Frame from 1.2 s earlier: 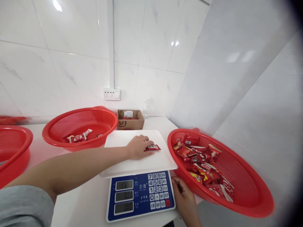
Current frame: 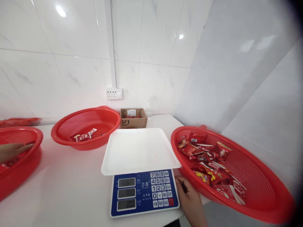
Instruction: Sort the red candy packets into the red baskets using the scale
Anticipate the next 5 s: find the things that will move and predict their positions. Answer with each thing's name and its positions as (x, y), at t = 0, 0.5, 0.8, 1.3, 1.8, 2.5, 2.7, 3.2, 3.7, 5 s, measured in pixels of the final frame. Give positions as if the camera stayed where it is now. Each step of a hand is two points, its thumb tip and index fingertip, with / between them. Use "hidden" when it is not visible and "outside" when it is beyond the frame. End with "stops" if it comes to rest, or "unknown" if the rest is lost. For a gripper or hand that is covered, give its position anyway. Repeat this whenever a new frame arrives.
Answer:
red candy packet with white figure: hidden hidden hidden hidden hidden hidden (196, 146) (144, 131) (136, 144) (127, 152)
small red candy packet with white label: hidden hidden hidden hidden hidden hidden (202, 152) (151, 137) (150, 142) (142, 146)
right hand: (176, 180)/(173, 179) (184, 192)/(180, 189) (208, 171)/(202, 168) (175, 140)/(176, 137) (184, 152)/(183, 145) (191, 149)/(191, 148) (196, 145)/(196, 142) (154, 132)/(154, 133) (154, 142)/(152, 137) (193, 171)/(189, 162)

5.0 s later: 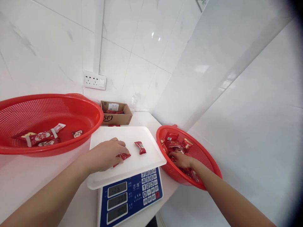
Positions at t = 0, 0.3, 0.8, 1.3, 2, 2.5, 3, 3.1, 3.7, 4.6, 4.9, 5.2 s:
red candy packet with white figure: (122, 158) (121, 152) (122, 150) (118, 153) (113, 157) stops
small dark red and black candy packet: hidden hidden (172, 131) (130, 156) (127, 161) stops
large red and yellow candy packet: hidden hidden hidden hidden hidden (182, 138) (143, 138) (139, 138) (129, 133) (130, 129) (133, 127) (133, 129)
left hand: (121, 158)/(131, 157) (123, 150)/(127, 147) (123, 148)/(126, 142) (124, 154)/(130, 143) (129, 170)/(130, 163) (129, 169)/(132, 157) (128, 156)/(126, 136) (128, 156)/(125, 136) (130, 137)/(133, 133) (130, 131)/(132, 121) (129, 128)/(130, 119) (127, 131)/(124, 117)
right hand: (172, 164)/(168, 157) (169, 160)/(171, 160) (171, 137)/(173, 138) (159, 143)/(155, 139) unknown

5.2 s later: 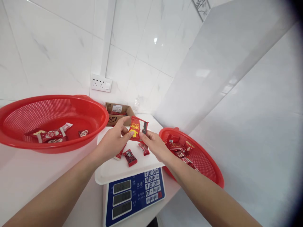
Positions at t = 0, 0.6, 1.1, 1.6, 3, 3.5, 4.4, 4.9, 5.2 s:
red candy packet with white figure: (120, 153) hidden hidden hidden hidden (125, 148) (130, 144) (141, 140) (141, 140)
small red candy packet with white label: (144, 149) (147, 153) (142, 156) (140, 155) (148, 161) stops
small dark red and black candy packet: (130, 158) (130, 158) (128, 159) (131, 161) (133, 161) (136, 163) hidden hidden (130, 150)
large red and yellow candy packet: (138, 129) (135, 141) (133, 142) (133, 142) (136, 141) (141, 142) (149, 143) (152, 149) (151, 152)
left hand: (132, 130)/(130, 118) (137, 156)/(139, 147) (132, 153)/(132, 142) (131, 153)/(133, 143) (138, 163)/(139, 146) (147, 156)/(141, 140) (151, 150)/(145, 135) (150, 157)/(150, 143) (139, 140)/(138, 133)
right hand: (139, 131)/(137, 138) (146, 158)/(139, 152) (143, 161)/(138, 156) (143, 155)/(138, 153) (171, 170)/(167, 171) (166, 170)/(165, 180) (169, 173)/(165, 182) stops

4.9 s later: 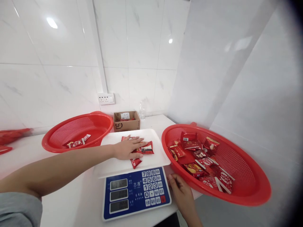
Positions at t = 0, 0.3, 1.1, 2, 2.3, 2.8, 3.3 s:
red candy packet with white figure: (127, 139) (132, 140) (130, 139) (130, 133) (130, 133) (131, 135) hidden
left hand: (144, 156)/(148, 143) (134, 140)/(137, 134) (132, 141)/(132, 136) (133, 132)/(131, 131) (134, 133)/(131, 129) (134, 136)/(133, 133) (140, 148)/(137, 135)

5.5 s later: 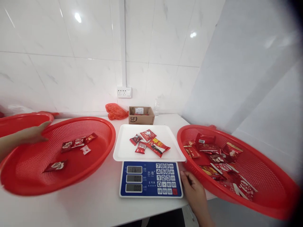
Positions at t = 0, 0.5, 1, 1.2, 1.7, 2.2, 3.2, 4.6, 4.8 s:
red plastic basket: (25, 124) (25, 124) (72, 122) (84, 122) (91, 122) (96, 120) stops
large red and yellow candy packet: (158, 147) (158, 147) (158, 147) (158, 147) (158, 147) (158, 147) (158, 147) (171, 145) (170, 143)

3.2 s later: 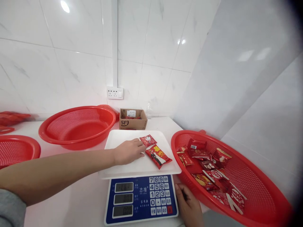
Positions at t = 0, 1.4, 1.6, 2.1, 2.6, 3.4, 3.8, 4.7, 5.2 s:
large red and yellow candy packet: (158, 156) (166, 155) (165, 153) (135, 126) hidden hidden hidden hidden hidden
left hand: (143, 154)/(142, 154) (171, 158)/(164, 146) (171, 157)/(163, 146) (137, 126)/(132, 123) (112, 117)/(105, 120) unknown
right hand: (174, 185)/(171, 192) (175, 185)/(172, 193) (175, 185)/(172, 193) (177, 186)/(173, 194) (197, 197)/(192, 198) (183, 172)/(180, 149) (178, 155)/(177, 150) (180, 130)/(178, 130) (192, 164)/(192, 161)

